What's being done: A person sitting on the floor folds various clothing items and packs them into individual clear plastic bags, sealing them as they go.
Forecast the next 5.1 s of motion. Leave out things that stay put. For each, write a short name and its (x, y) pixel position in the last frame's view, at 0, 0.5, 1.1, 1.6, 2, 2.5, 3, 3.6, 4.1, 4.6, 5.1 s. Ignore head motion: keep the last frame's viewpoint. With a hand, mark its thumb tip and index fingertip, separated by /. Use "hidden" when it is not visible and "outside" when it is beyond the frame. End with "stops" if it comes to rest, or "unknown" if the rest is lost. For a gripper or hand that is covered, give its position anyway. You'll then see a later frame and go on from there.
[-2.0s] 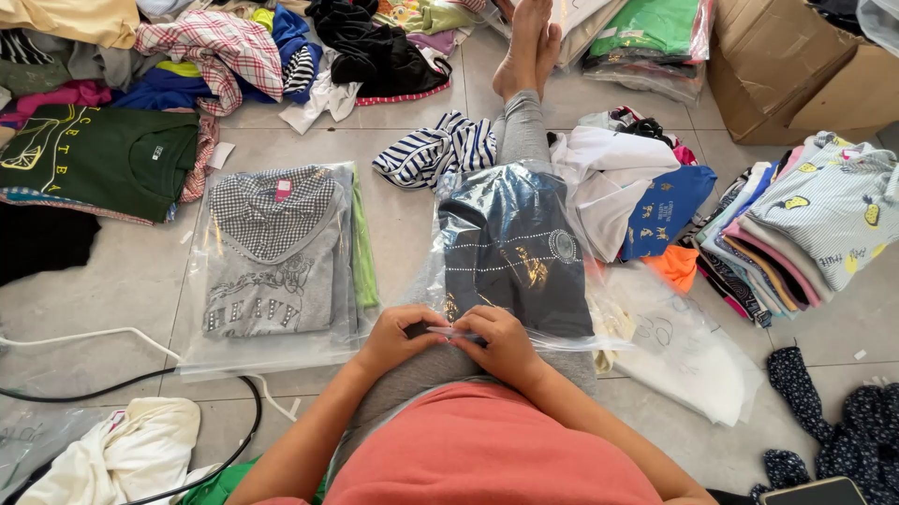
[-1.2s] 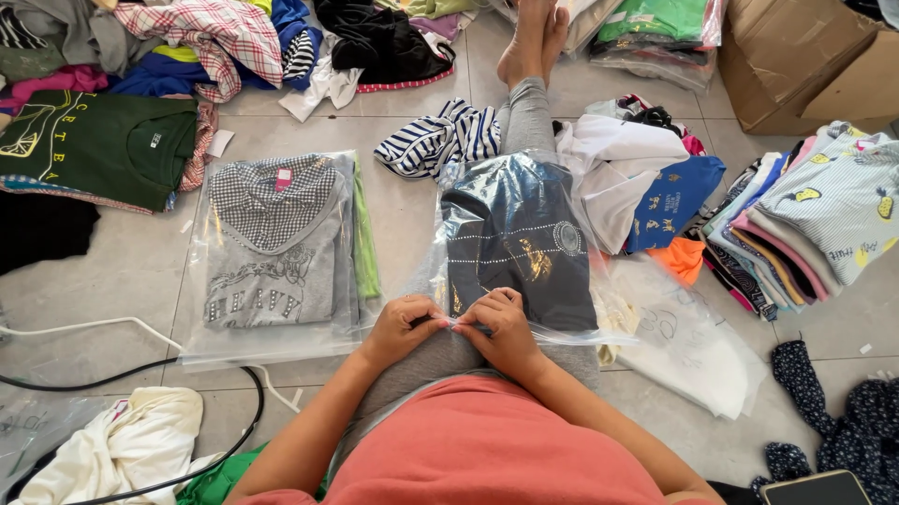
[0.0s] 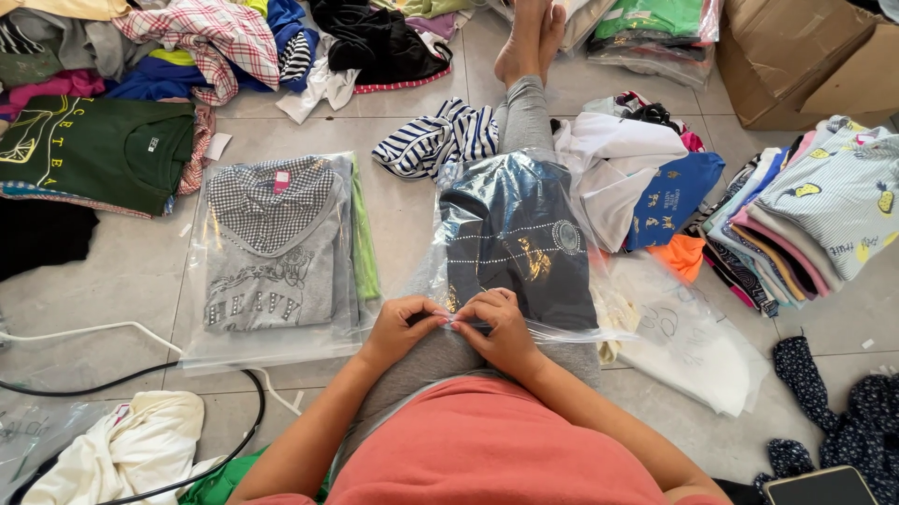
left hand: (447, 320)/(447, 318) (448, 320)/(446, 317) (441, 314)/(442, 319) (435, 321)/(436, 320) (456, 332)/(449, 332) (461, 333)/(447, 337) (460, 331)/(455, 329) (456, 332)/(447, 331) (473, 328)/(466, 329) (473, 330)/(467, 331) (478, 331)/(481, 324)
right hand: (452, 325)/(458, 323) (453, 321)/(458, 322) (455, 322)/(459, 323) (459, 327)/(465, 325) (462, 329)/(466, 330) (461, 330)/(467, 332) (475, 329)/(480, 328) (476, 332)/(480, 333) (481, 326)/(484, 327) (481, 330)/(485, 334) (495, 334)/(496, 334)

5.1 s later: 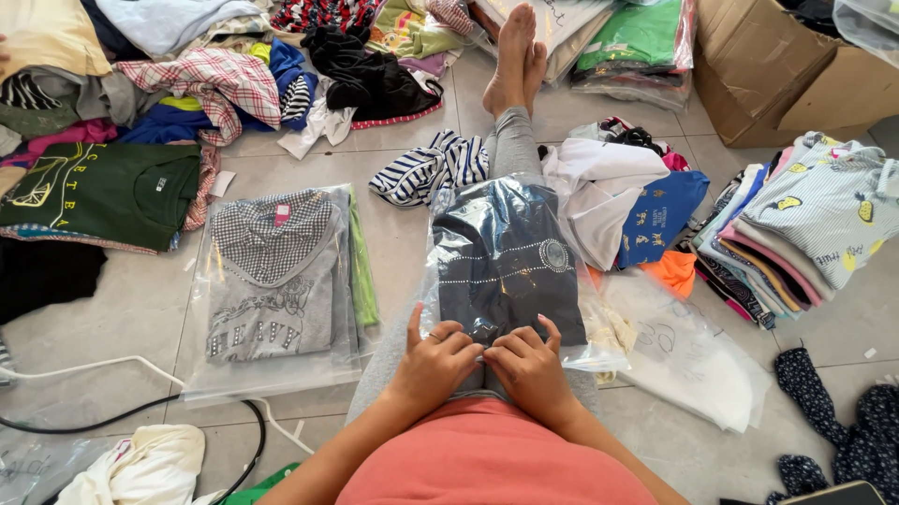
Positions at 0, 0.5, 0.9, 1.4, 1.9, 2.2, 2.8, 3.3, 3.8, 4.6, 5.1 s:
left hand: (473, 352)/(476, 346) (474, 352)/(467, 350) (474, 355)/(469, 355) (472, 355)/(469, 357) (461, 366)/(462, 352) (470, 354)/(468, 354) (471, 355)/(467, 356) (468, 358)/(468, 360) (471, 355)/(469, 356) stops

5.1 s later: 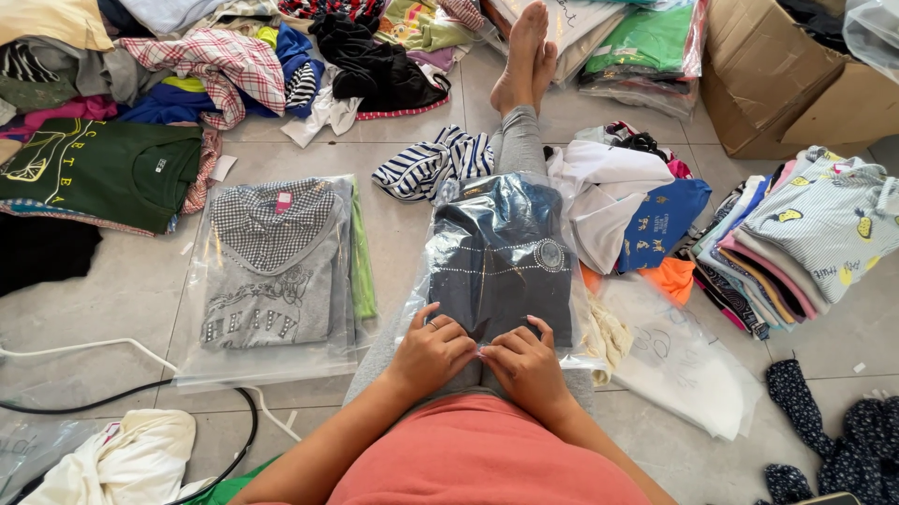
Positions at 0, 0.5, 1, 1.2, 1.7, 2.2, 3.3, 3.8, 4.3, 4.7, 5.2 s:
left hand: (471, 347)/(468, 348) (478, 348)/(468, 351) (478, 347)/(473, 347) (478, 351)/(468, 351) (481, 359)/(478, 359) (477, 361)/(473, 357) (477, 363)/(472, 361) (477, 356)/(470, 356) (507, 374)/(495, 359) (507, 357)/(492, 355) (504, 358)/(492, 352)
right hand: (486, 355)/(485, 354) (488, 352)/(490, 357) (488, 353)/(486, 348) (488, 362)/(487, 347) (494, 360)/(494, 352) (495, 363)/(493, 363) (494, 367)/(492, 371) (501, 371)/(506, 359) (519, 367)/(513, 355) (512, 360)/(513, 360) (506, 355)/(509, 355)

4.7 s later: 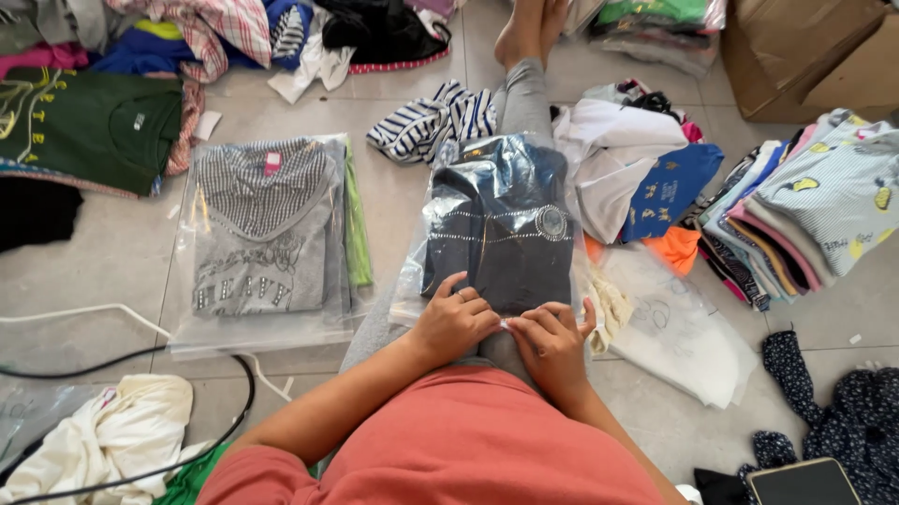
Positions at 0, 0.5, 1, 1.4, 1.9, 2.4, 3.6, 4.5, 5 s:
left hand: (505, 321)/(490, 318) (502, 322)/(490, 315) (494, 318)/(488, 318) (487, 315)/(485, 313) (497, 330)/(489, 312) (497, 316)/(494, 315) (463, 316)/(466, 316) (502, 321)/(497, 320) (500, 320)/(497, 319)

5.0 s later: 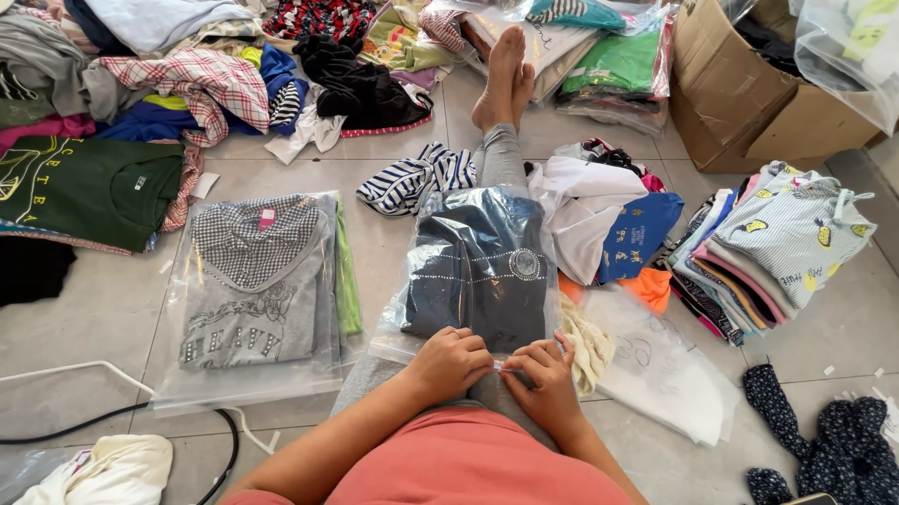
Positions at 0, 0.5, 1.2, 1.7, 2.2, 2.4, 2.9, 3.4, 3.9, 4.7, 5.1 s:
left hand: (488, 364)/(485, 363) (491, 369)/(489, 365) (492, 360)/(489, 359) (489, 362)/(486, 363) (491, 364)/(488, 361) (490, 362)/(485, 364) (499, 375)/(485, 368) (500, 372)/(490, 369) (500, 377)/(489, 371) (502, 384)/(492, 370) (494, 360)/(484, 368)
right hand: (505, 373)/(507, 371) (506, 370)/(508, 368) (504, 367)/(505, 367) (504, 371)/(506, 373) (505, 369)/(505, 370) (504, 371)/(504, 374) (515, 370)/(519, 372) (511, 369)/(518, 362) (513, 370)/(515, 365) (514, 373)/(520, 355) (510, 367)/(503, 369)

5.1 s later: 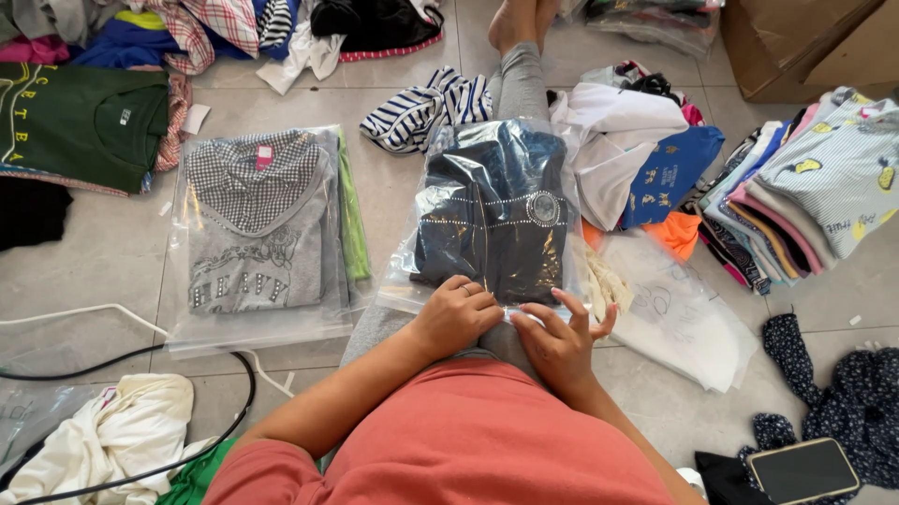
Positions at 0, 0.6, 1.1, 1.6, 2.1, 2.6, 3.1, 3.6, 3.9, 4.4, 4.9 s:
left hand: (504, 307)/(493, 314) (494, 309)/(490, 310) (495, 310)/(491, 308) (493, 308)/(489, 308) (494, 312)/(491, 307) (489, 313)/(485, 309) (493, 313)/(485, 309) (483, 307)/(479, 308) (486, 310)/(480, 308) stops

